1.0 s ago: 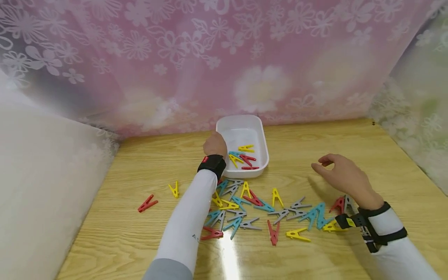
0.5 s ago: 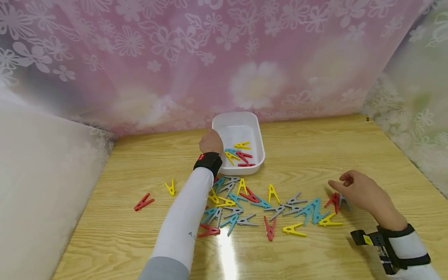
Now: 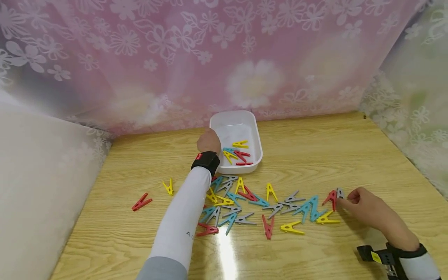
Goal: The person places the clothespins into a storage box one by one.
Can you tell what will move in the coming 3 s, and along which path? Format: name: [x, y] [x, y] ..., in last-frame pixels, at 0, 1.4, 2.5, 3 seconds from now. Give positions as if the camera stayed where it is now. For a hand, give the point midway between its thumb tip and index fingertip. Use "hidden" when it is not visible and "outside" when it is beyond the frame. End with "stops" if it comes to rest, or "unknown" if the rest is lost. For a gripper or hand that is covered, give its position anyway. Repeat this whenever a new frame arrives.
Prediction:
gray clothespin: [340, 194] [344, 197] [266, 140] [246, 159]
right hand: [346, 198] [347, 206] [270, 146] [266, 148]

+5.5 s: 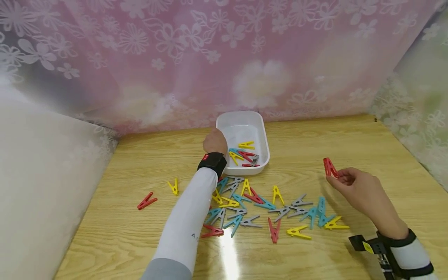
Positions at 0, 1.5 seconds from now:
red clothespin: [330, 167] [238, 148]
right hand: [334, 178] [307, 164]

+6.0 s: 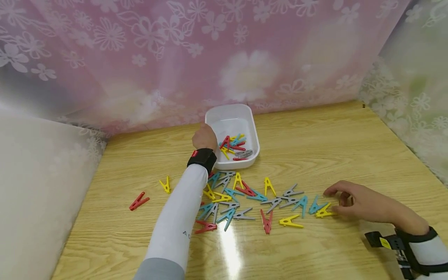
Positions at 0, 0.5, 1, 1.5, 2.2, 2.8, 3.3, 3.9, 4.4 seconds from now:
yellow clothespin: [324, 212] [324, 212] [320, 179] [272, 140] [228, 160] stops
blue clothespin: [316, 207] [316, 207] [316, 207] [316, 207] [316, 207] [316, 207] [316, 207] [315, 205] [312, 173]
right hand: [329, 200] [334, 211] [330, 184] [281, 147] [263, 143] [299, 163] [317, 187] [322, 200] [320, 176]

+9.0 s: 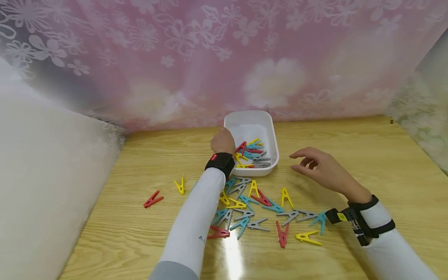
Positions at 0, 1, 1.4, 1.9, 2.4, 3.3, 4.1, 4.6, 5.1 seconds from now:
blue clothespin: [321, 220] [321, 220] [322, 219] [327, 214] [327, 204] [280, 139] [262, 155] stops
right hand: [294, 162] [325, 212] [325, 228] [330, 229] [330, 213] [284, 146] [301, 166] [311, 203] [314, 230]

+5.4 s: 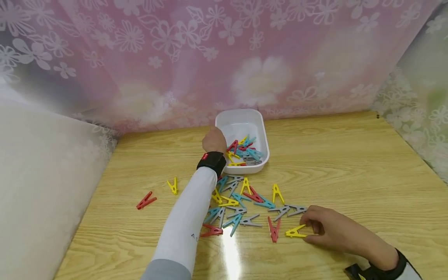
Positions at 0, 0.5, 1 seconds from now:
yellow clothespin: [295, 232] [289, 191] [265, 143]
right hand: [304, 232] [298, 196] [273, 149]

